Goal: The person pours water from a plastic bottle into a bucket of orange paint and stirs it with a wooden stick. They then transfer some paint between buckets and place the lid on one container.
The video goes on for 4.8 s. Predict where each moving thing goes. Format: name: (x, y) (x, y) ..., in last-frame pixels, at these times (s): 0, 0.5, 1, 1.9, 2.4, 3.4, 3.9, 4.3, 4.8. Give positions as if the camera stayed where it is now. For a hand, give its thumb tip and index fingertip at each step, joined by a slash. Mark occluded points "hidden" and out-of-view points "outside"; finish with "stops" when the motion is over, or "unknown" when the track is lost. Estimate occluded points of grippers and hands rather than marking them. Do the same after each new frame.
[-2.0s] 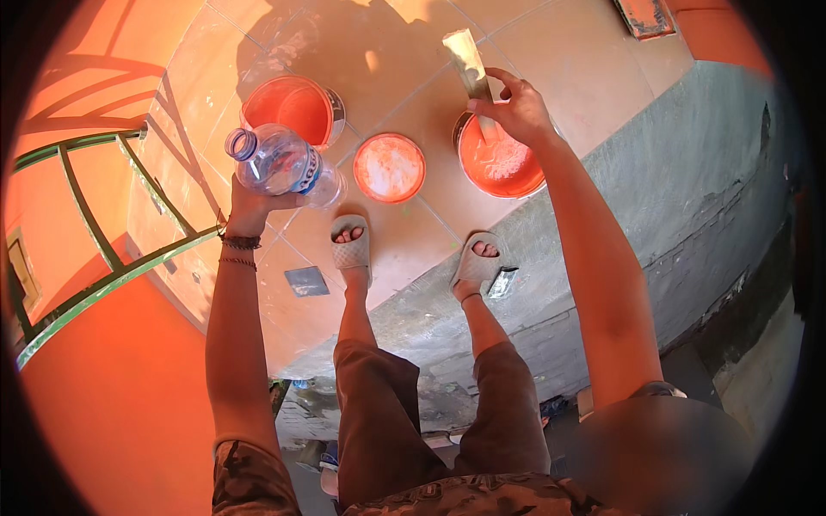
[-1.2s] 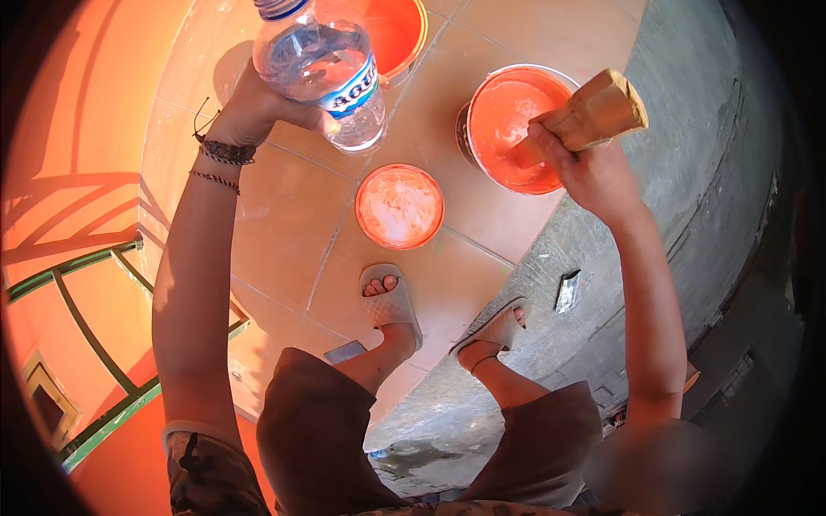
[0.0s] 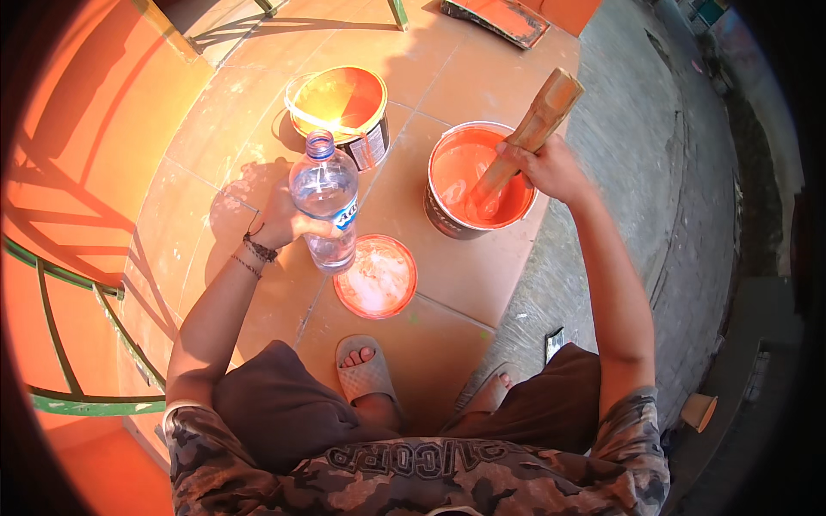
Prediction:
clear plastic water bottle: (325, 204) (316, 226) (336, 242) (347, 240) (344, 237) (346, 249) (339, 247) (339, 251) (344, 254)
wooden stirring stick: (524, 137) (537, 150) (517, 132) (502, 126) (503, 125) (516, 124) stops
left hand: (339, 233)/(332, 161) (320, 246)/(322, 189) (334, 267)/(352, 209) (352, 264)/(368, 205) (343, 266)/(362, 204) (352, 273)/(368, 213) (341, 270)/(360, 215) (341, 271)/(361, 223) (337, 277)/(367, 226)
right hand: (503, 146)/(508, 154) (519, 154)/(519, 156) (500, 146)/(510, 144) (489, 128)/(494, 128) (487, 129)/(490, 132) (499, 126)/(509, 130) (504, 133)/(515, 134) (502, 131)/(508, 127) (502, 125)/(507, 125)

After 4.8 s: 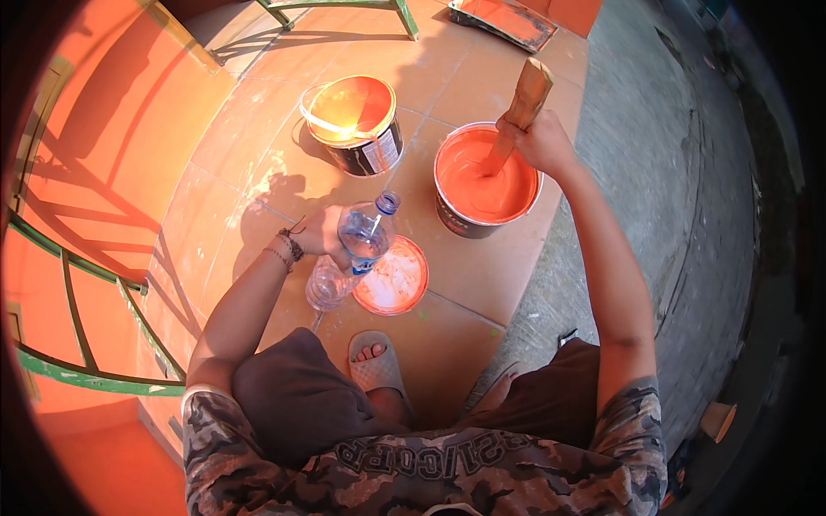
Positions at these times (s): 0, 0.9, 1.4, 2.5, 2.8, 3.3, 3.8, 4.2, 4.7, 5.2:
clear plastic water bottle: (354, 250) (363, 268) (366, 285) (369, 225) (374, 216) stops
wooden stirring stick: (515, 121) (574, 129) (626, 132) (548, 137) (530, 137) (520, 132) stops
left hand: (347, 271)/(376, 224) (355, 288)/(389, 245) (355, 300)/(374, 274) (376, 234)/(365, 221) (374, 230)/(361, 213) (373, 229)/(363, 215) stops
right hand: (500, 124)/(506, 124) (581, 107)/(579, 118) (659, 110)/(650, 103) (532, 139)/(533, 139) (510, 140)/(512, 137) stops

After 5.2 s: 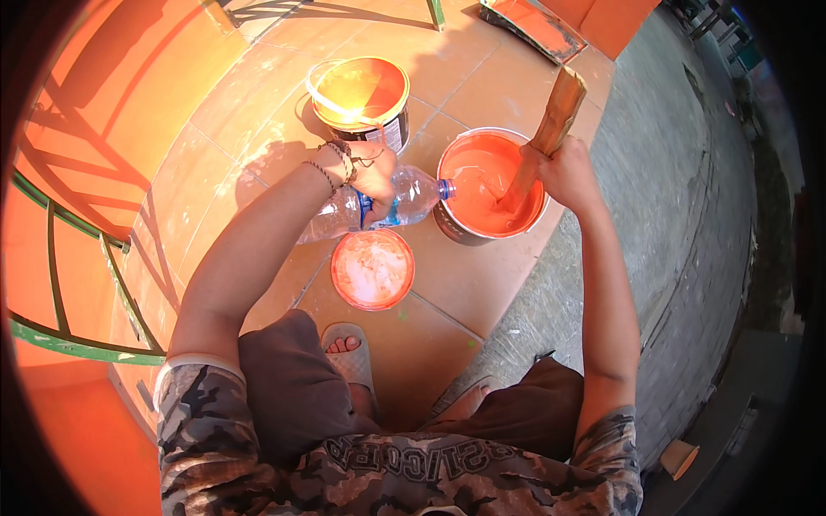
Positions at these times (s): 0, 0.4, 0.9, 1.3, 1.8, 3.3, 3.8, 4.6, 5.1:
clear plastic water bottle: (372, 206) (372, 205) (373, 205) (371, 205) (374, 206) (331, 201) (258, 193) (250, 224) (248, 224)
wooden stirring stick: (542, 142) (536, 136) (533, 133) (534, 133) (539, 135) (527, 145) (526, 141) (527, 132) (541, 137)
left hand: (363, 217)/(359, 203) (364, 217)/(362, 204) (367, 216)/(364, 204) (365, 215)/(362, 203) (366, 215)/(364, 206) (332, 218)/(336, 165) (267, 205)/(249, 168) (262, 244)/(245, 198) (304, 330)/(285, 324)
right hand: (522, 146)/(529, 151) (520, 141)/(526, 139) (513, 135)/(521, 133) (517, 134)/(520, 139) (520, 141)/(526, 141) (510, 151)/(520, 157) (508, 145)/(516, 147) (513, 130)/(516, 133) (525, 137)/(531, 137)

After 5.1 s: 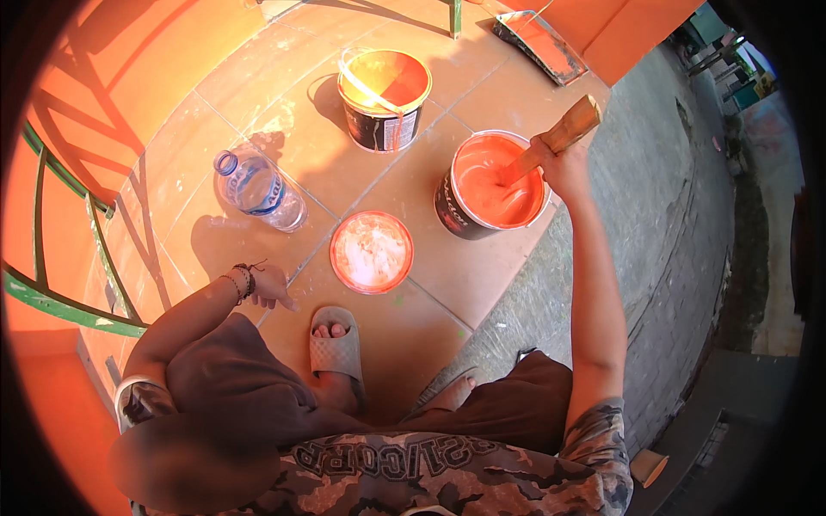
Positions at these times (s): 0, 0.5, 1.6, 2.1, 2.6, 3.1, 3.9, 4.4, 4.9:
wooden stirring stick: (547, 144) (541, 139) (551, 171) (548, 181) (542, 166) (541, 151) (539, 162) (540, 172) (541, 150)
left hand: (296, 309)/(275, 302) (402, 271)/(380, 244) (485, 247)/(484, 239) (475, 254)/(478, 238) (495, 311)/(497, 303) (494, 314)/(494, 306) (492, 317)/(493, 308) (499, 322)/(499, 313) (497, 331)/(499, 319)
right hand: (534, 143)/(538, 144) (528, 136)/(529, 138) (540, 161)/(539, 163) (540, 163)/(539, 168) (537, 155)/(536, 158) (534, 140)/(534, 144) (526, 160)/(528, 162) (530, 165)/(531, 164) (527, 148)/(528, 147)

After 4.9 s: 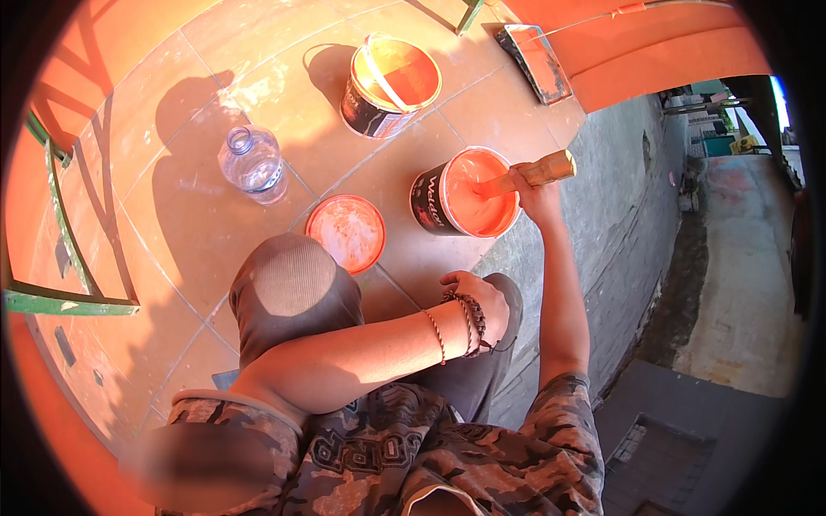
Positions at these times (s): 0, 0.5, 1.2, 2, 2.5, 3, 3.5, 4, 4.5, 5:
wooden stirring stick: (524, 177) (510, 159) (514, 156) (517, 192) (530, 207) (629, 240) (655, 253) (658, 256) (656, 250) (653, 241)
left hand: (469, 327)/(468, 316) (465, 336)/(469, 320) (462, 343)/(468, 319) (461, 331)/(460, 318) stops
right hand: (513, 172)/(513, 170) (494, 154)/(495, 157) (503, 150)/(501, 153) (510, 181)/(508, 184) (526, 197)/(522, 200) (651, 236)/(645, 233) (685, 256)/(678, 251) (688, 258)/(681, 252) (686, 252)/(681, 245) (686, 247)/(680, 239)

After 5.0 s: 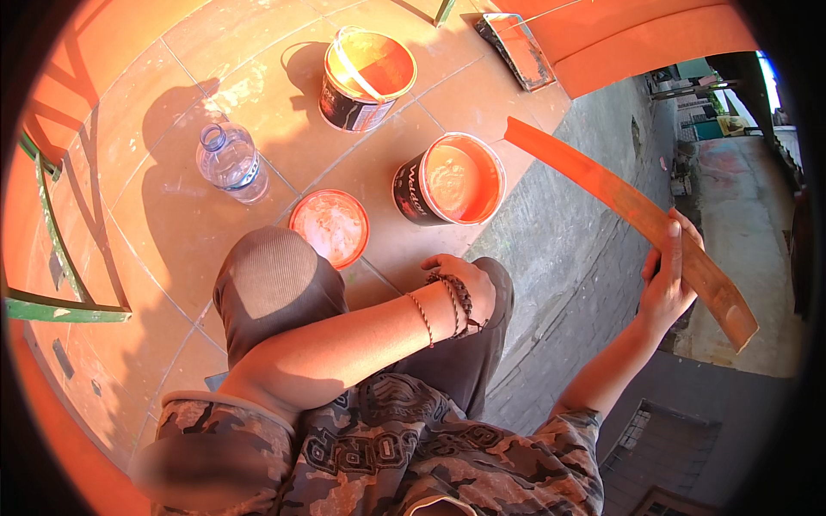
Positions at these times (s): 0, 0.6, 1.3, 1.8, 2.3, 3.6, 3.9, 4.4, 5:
clear plastic water bottle: (232, 163) (232, 163) (232, 163) (232, 163) (232, 163) (232, 163) (232, 163) (232, 163) (252, 160)
wooden stirring stick: (643, 214) (638, 214) (634, 208) (558, 191) (535, 191) (579, 210) (581, 215) (518, 200) (515, 211)
right hand: (678, 218)/(671, 211) (669, 216)/(664, 209) (665, 208)/(658, 203) (568, 179)/(564, 178) (543, 178)/(539, 180) (606, 201)/(599, 200) (608, 206)/(599, 206) (524, 189)/(517, 191) (449, 163)/(436, 170)

